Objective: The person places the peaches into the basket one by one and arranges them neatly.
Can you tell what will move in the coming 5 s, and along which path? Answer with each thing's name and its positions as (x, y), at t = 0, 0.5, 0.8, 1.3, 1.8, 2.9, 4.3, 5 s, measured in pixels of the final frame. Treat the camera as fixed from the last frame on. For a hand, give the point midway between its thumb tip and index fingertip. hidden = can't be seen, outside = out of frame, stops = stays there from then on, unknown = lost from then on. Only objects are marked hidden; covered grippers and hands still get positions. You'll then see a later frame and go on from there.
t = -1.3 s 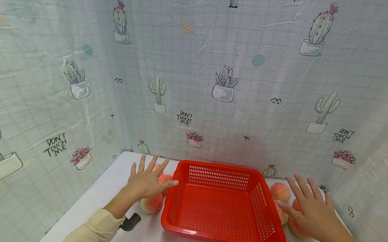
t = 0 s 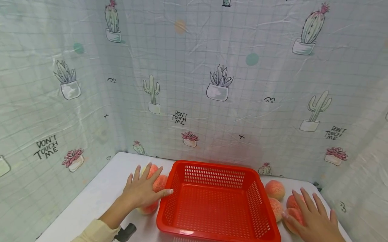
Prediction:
pink-red peach: (293, 219) (293, 219) (293, 219) (295, 219) (295, 219) (298, 221) (299, 213) (295, 209)
left hand: (165, 180) (168, 182) (169, 181) (164, 184) (168, 187) stops
right hand: (288, 205) (295, 212) (296, 217) (297, 222) (296, 223) (298, 225) (299, 216) (295, 212)

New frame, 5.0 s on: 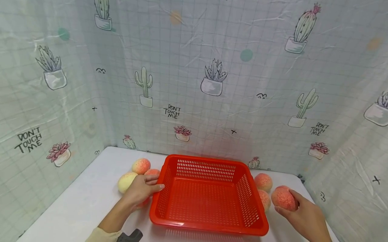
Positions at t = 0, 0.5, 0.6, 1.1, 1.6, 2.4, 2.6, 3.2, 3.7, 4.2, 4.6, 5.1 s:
pink-red peach: (283, 200) (281, 198) (280, 198) (278, 197) (274, 195) (268, 191) (266, 189) (261, 187) (257, 185) (254, 184) (251, 183) (247, 180)
right hand: (282, 202) (280, 200) (279, 200) (276, 198) (273, 195) (267, 191) (265, 190) (260, 187) (255, 186) (254, 184) (250, 183) (247, 182)

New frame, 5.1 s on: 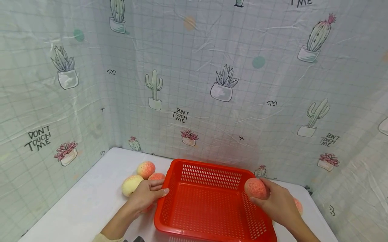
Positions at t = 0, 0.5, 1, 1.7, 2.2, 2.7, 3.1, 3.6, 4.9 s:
pink-red peach: (255, 189) (252, 186) (249, 184) (246, 181) (244, 180) (242, 180) (241, 181) (239, 182) (235, 184)
right hand: (254, 190) (251, 187) (247, 185) (243, 183) (243, 182) (240, 181) (238, 182) (237, 182) (233, 186)

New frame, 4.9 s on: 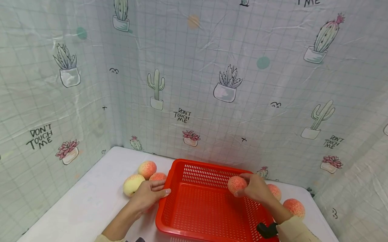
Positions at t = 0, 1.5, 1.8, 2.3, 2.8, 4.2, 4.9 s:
right hand: (235, 187) (234, 188) (233, 189) (232, 190) (232, 191) (267, 186) (267, 206)

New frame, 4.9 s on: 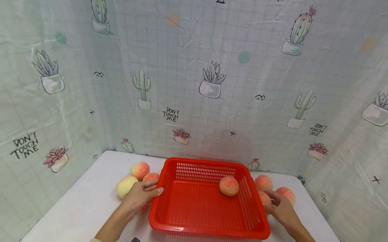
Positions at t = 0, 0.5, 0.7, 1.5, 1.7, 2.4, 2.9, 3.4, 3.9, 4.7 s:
pink-orange peach: (264, 202) (265, 201) (266, 201) (270, 195) (270, 193) (268, 186) (264, 182) (257, 180) (248, 178) (240, 177)
right hand: (259, 196) (260, 198) (261, 199) (266, 191) (267, 189) (266, 181) (261, 178) (254, 176) (246, 174) (237, 173)

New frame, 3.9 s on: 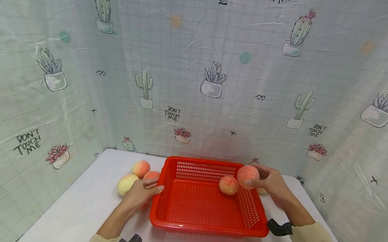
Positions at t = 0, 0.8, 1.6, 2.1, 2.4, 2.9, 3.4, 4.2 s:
pink-orange peach: (248, 177) (240, 175) (232, 174) (229, 174) (227, 174) (226, 173) (223, 172) (219, 172)
right hand: (246, 173) (237, 172) (229, 171) (225, 171) (223, 171) (222, 170) (219, 169) (216, 169)

